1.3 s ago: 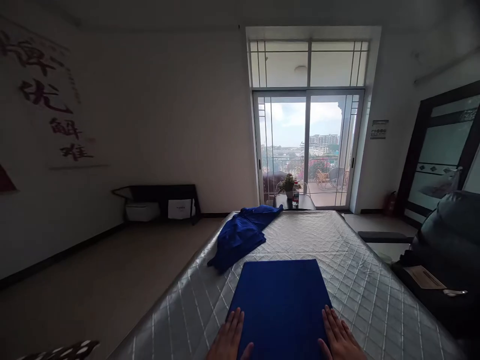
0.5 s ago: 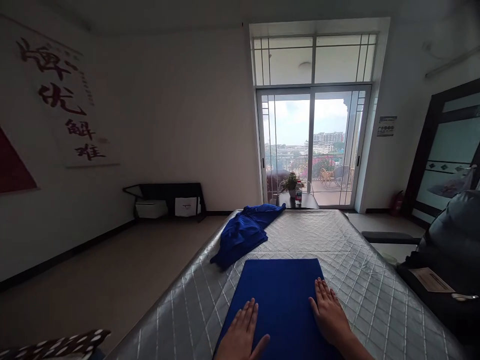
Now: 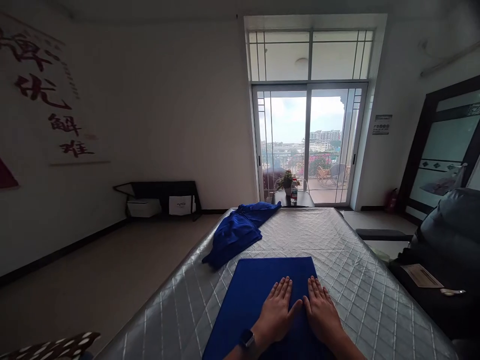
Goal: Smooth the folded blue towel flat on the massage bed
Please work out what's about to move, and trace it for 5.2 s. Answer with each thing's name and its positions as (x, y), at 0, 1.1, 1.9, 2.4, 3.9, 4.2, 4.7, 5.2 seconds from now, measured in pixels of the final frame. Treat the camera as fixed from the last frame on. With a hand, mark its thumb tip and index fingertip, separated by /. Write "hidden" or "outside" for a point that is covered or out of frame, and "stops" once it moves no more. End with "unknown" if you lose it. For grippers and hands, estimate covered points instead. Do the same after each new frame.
left hand: (297, 302)/(293, 282) (248, 299)/(243, 281) (298, 282)/(292, 267) (270, 270)/(269, 259) (311, 281)/(307, 268) (272, 280)/(270, 266) (251, 280)/(243, 267) (250, 280)/(241, 267)
right hand: (305, 298)/(309, 282) (299, 271)/(303, 259) (302, 271)/(305, 259) (302, 271)/(304, 259) (306, 282)/(305, 267) (304, 278)/(307, 265) (303, 278)/(307, 266) (303, 293)/(306, 278)

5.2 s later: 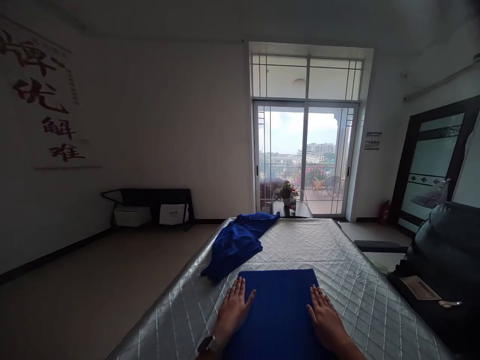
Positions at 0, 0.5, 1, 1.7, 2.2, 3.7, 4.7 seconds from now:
left hand: (253, 293)/(243, 280) (313, 315)/(309, 293) (259, 303)/(249, 287) (251, 304)/(241, 289) (257, 308)/(248, 290) (254, 281)/(245, 271) (264, 295)/(263, 281)
right hand: (309, 306)/(310, 290) (312, 309)/(311, 291) (311, 308)/(312, 290) (304, 282)/(307, 270) (306, 282)/(308, 270) (305, 285)/(307, 272) (306, 290)/(308, 277)

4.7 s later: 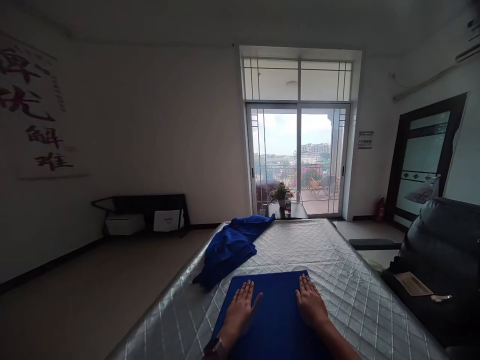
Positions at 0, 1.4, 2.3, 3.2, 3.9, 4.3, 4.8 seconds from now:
folded blue towel: (271, 314) (271, 325) (268, 327) (269, 326) (270, 322) stops
left hand: (257, 299)/(256, 284) (261, 321)/(254, 302) (311, 353)/(307, 318) outside/(232, 332) outside/(226, 332) (298, 318)/(294, 296) (257, 308)/(251, 292)
right hand: (298, 292)/(301, 278) (302, 311)/(304, 293) (308, 355)/(307, 324) (305, 350)/(308, 323) (301, 312)/(304, 294) stops

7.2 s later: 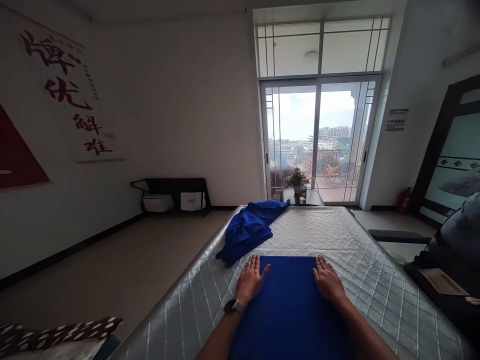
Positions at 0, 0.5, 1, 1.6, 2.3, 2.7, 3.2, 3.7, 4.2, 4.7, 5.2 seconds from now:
left hand: (267, 267)/(258, 257) (273, 263)/(261, 254) (318, 278)/(314, 266) (265, 274)/(256, 263) (318, 298)/(311, 279) (258, 296)/(250, 278) (298, 308)/(291, 287) (321, 321)/(315, 297) (254, 325)/(248, 298) (256, 324)/(247, 300) (267, 330)/(261, 297)
right hand: (315, 271)/(317, 259) (315, 280)/(319, 267) (319, 282)/(318, 267) (316, 280)/(319, 267) (320, 298)/(321, 281) (319, 297)/(320, 280) (320, 321)/(321, 298) (323, 326)/(323, 303) (321, 327)/(325, 304) (317, 295)/(319, 278) (316, 294)/(320, 279)

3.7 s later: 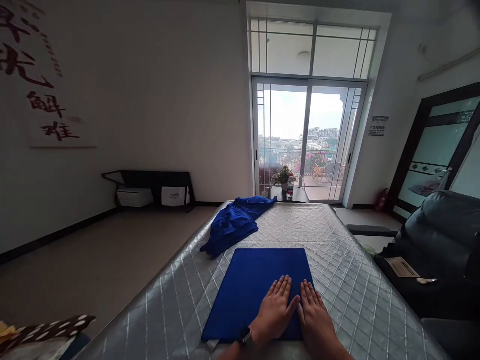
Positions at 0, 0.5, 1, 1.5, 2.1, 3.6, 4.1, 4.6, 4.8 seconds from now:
left hand: (297, 300)/(294, 281) (237, 308)/(232, 286) (239, 306)/(231, 287) (249, 311)/(245, 284) (299, 283)/(296, 266) (244, 268)/(234, 259) (287, 280)/(285, 265) (302, 259)/(300, 250) (296, 259)/(291, 250)
right hand: (299, 305)/(301, 286) (297, 305)/(302, 287) (296, 279)/(299, 265) (295, 279)/(300, 266) (299, 282)/(300, 267) (294, 258)/(298, 249) stops

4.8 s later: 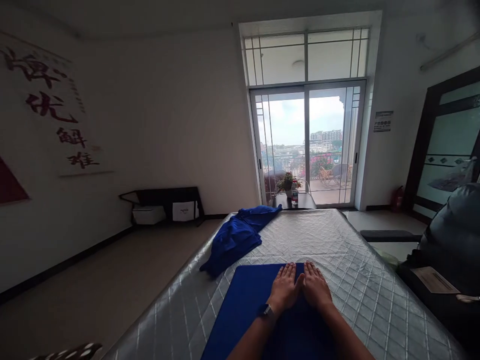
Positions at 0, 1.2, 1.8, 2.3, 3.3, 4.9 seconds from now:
folded blue towel: (271, 309) (271, 307) (269, 305) (273, 302) (273, 295) (275, 294)
left hand: (302, 278)/(297, 265) (251, 275)/(245, 266) (251, 277)/(246, 267) (251, 277)/(246, 267) (283, 292)/(283, 277) unknown
right hand: (304, 278)/(305, 264) (302, 277)/(305, 264) (300, 285)/(302, 270) (300, 291)/(304, 276) (303, 292)/(305, 276) (302, 303)/(306, 286)

